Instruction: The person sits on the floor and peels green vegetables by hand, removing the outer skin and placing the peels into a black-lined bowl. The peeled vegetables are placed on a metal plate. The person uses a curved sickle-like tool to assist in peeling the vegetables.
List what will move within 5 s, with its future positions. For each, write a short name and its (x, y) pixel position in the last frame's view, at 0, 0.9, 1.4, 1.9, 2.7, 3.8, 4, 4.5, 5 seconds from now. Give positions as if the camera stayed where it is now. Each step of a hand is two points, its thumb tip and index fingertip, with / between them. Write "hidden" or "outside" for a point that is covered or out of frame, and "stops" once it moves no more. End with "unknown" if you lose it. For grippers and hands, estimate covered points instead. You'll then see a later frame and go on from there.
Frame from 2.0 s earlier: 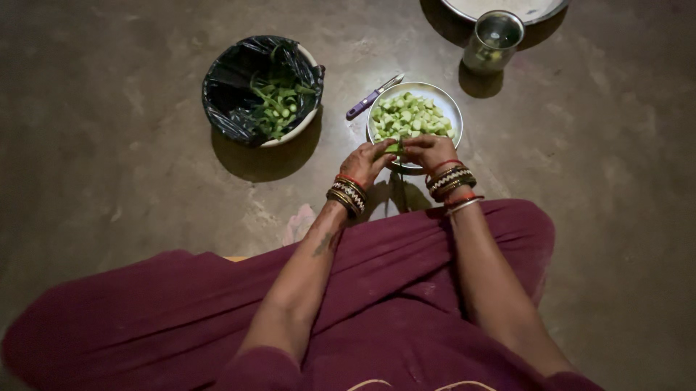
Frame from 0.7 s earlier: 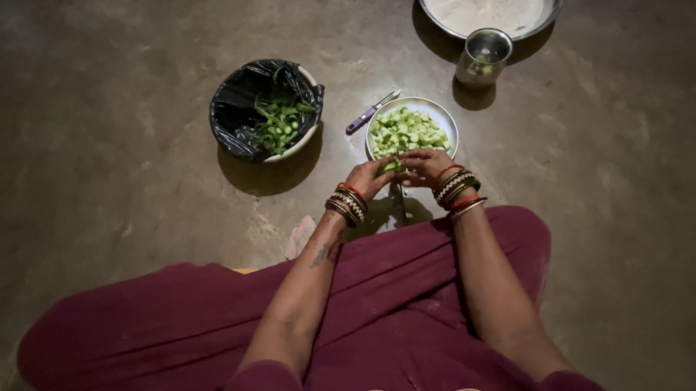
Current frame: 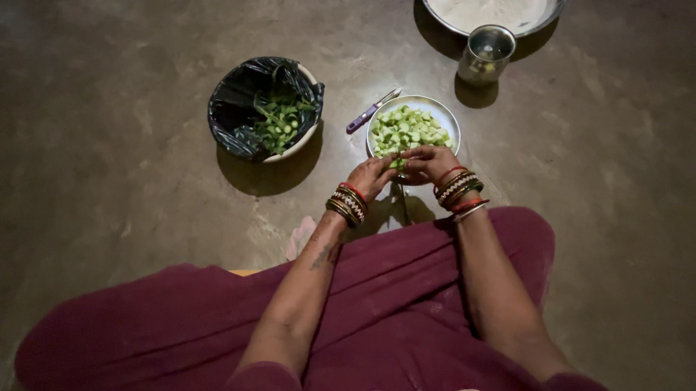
right hand: (409, 164)/(405, 156) (410, 148)/(408, 145) (407, 164)/(403, 159) (408, 168)/(402, 156) (407, 155)/(403, 147) (413, 165)/(408, 159) (412, 163)/(406, 157) (410, 162)/(406, 155) (413, 143)/(412, 132)

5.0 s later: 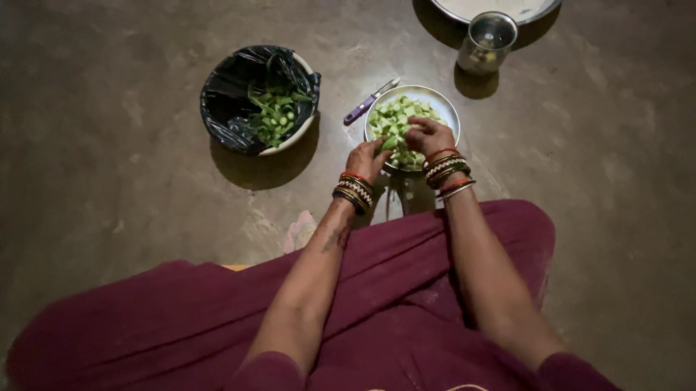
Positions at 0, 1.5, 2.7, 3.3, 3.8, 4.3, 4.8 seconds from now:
green vegetable piece: (389, 143) (396, 156) (391, 155) (396, 159) (389, 148) (388, 159) (398, 153)
left hand: (388, 153)/(383, 137) (392, 166)/(391, 148) (392, 160)/(389, 148) (397, 163)/(397, 150) (392, 154)/(391, 142) (390, 162)/(391, 151) (395, 159)/(397, 146)
right hand: (410, 132)/(409, 121) (407, 158)/(402, 146) (424, 127)/(425, 113) (410, 159)/(405, 146) (404, 149)/(401, 139) (424, 130)/(424, 114) (411, 156)/(404, 143)

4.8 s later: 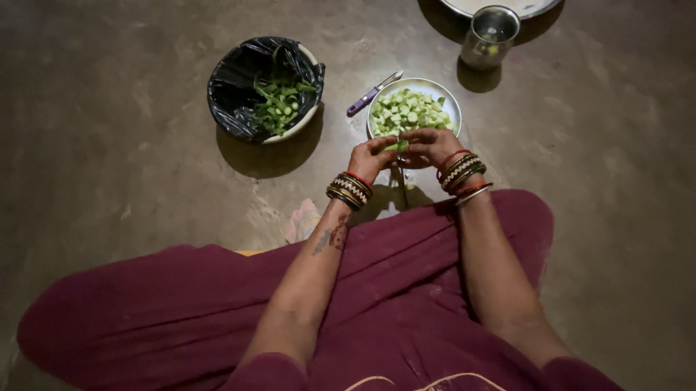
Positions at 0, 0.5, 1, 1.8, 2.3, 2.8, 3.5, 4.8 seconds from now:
right hand: (409, 149)/(403, 136) (405, 139)/(403, 130) (408, 141)/(407, 135) (407, 146)/(404, 135) (410, 142)/(406, 134) (428, 120)/(429, 102) (406, 148)/(400, 138) (406, 147)/(405, 136)

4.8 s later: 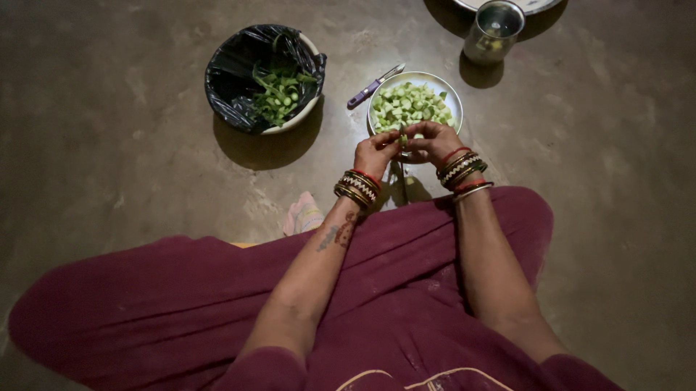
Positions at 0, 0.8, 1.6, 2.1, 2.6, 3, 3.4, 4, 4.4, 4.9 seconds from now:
left hand: (398, 143)/(399, 133) (396, 144)/(398, 135) (397, 135)/(399, 129) (395, 142)/(399, 134) (396, 145)/(396, 137) (396, 144)/(397, 136) (395, 139)/(397, 135) (390, 130)/(391, 126) (395, 123)/(397, 118) (362, 104)/(365, 100)
right hand: (408, 142)/(406, 131) (410, 138)/(408, 131) (409, 134)/(407, 126) (411, 136)/(410, 128) (406, 142)/(405, 131) (407, 143)/(406, 133) (407, 135)/(405, 127) (427, 115)/(428, 105) (426, 108)/(422, 102) (364, 101)/(361, 96)

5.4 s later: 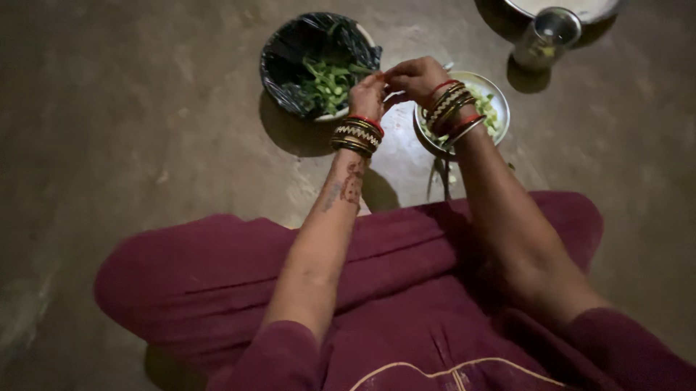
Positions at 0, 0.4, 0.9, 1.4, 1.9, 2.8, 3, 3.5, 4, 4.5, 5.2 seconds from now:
curved sickle blade: (445, 174) (445, 174) (445, 174) (442, 164) (440, 155) (399, 130) (399, 127) (398, 123) stops
metal plate of chopped vegetables: (462, 114) (462, 114) (462, 114) (462, 114) (462, 114) (462, 114) (462, 114) (462, 114) (462, 114) (453, 97) (457, 93)
left hand: (381, 78)/(386, 69) (443, 117)/(451, 114) (436, 154)/(439, 159) (432, 175)/(434, 180) (440, 190)/(432, 187) (409, 172)/(406, 161) (406, 169)/(407, 163) (407, 160)/(404, 153) (418, 152)/(418, 150) (427, 144)/(421, 145) (393, 101)/(399, 95)
right hand: (391, 77)/(384, 76) (463, 117)/(453, 115) (456, 156)/(451, 156) (438, 169)/(439, 157) (432, 169)/(436, 157) (439, 167)/(443, 160) (436, 169)/(440, 163) (432, 178)/(437, 158) (430, 162)/(429, 153) (431, 149)/(429, 146) (400, 101)/(400, 96)

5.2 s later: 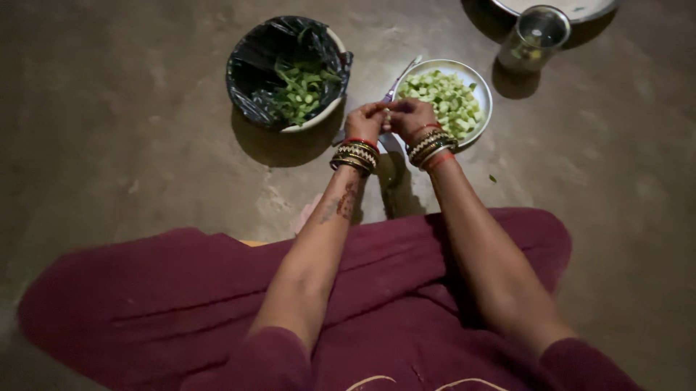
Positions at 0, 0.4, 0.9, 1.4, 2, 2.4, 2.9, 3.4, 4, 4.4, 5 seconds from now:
small dark peel scrap: (492, 178) (492, 178) (492, 178) (478, 176) (465, 174) (458, 173) (446, 164) hidden hidden hidden hidden
left hand: (383, 113)/(388, 106) (328, 73)/(330, 72) (322, 74)/(316, 69) (424, 117)/(426, 121) (434, 148)/(437, 163) (437, 145)/(439, 157) (430, 154)/(430, 152) (436, 161)/(437, 159) (431, 155)/(437, 157) (392, 111)/(397, 112) (313, 76)/(309, 85)
right hand: (390, 113)/(389, 107) (340, 77)/(337, 75) (344, 89)/(342, 84) (428, 121)/(426, 121) (485, 163)/(489, 164) (477, 154)/(470, 153) (467, 154)/(460, 153) (453, 150)/(452, 151) (446, 141)/(443, 142) (412, 102)/(405, 99) (333, 69)/(332, 66)

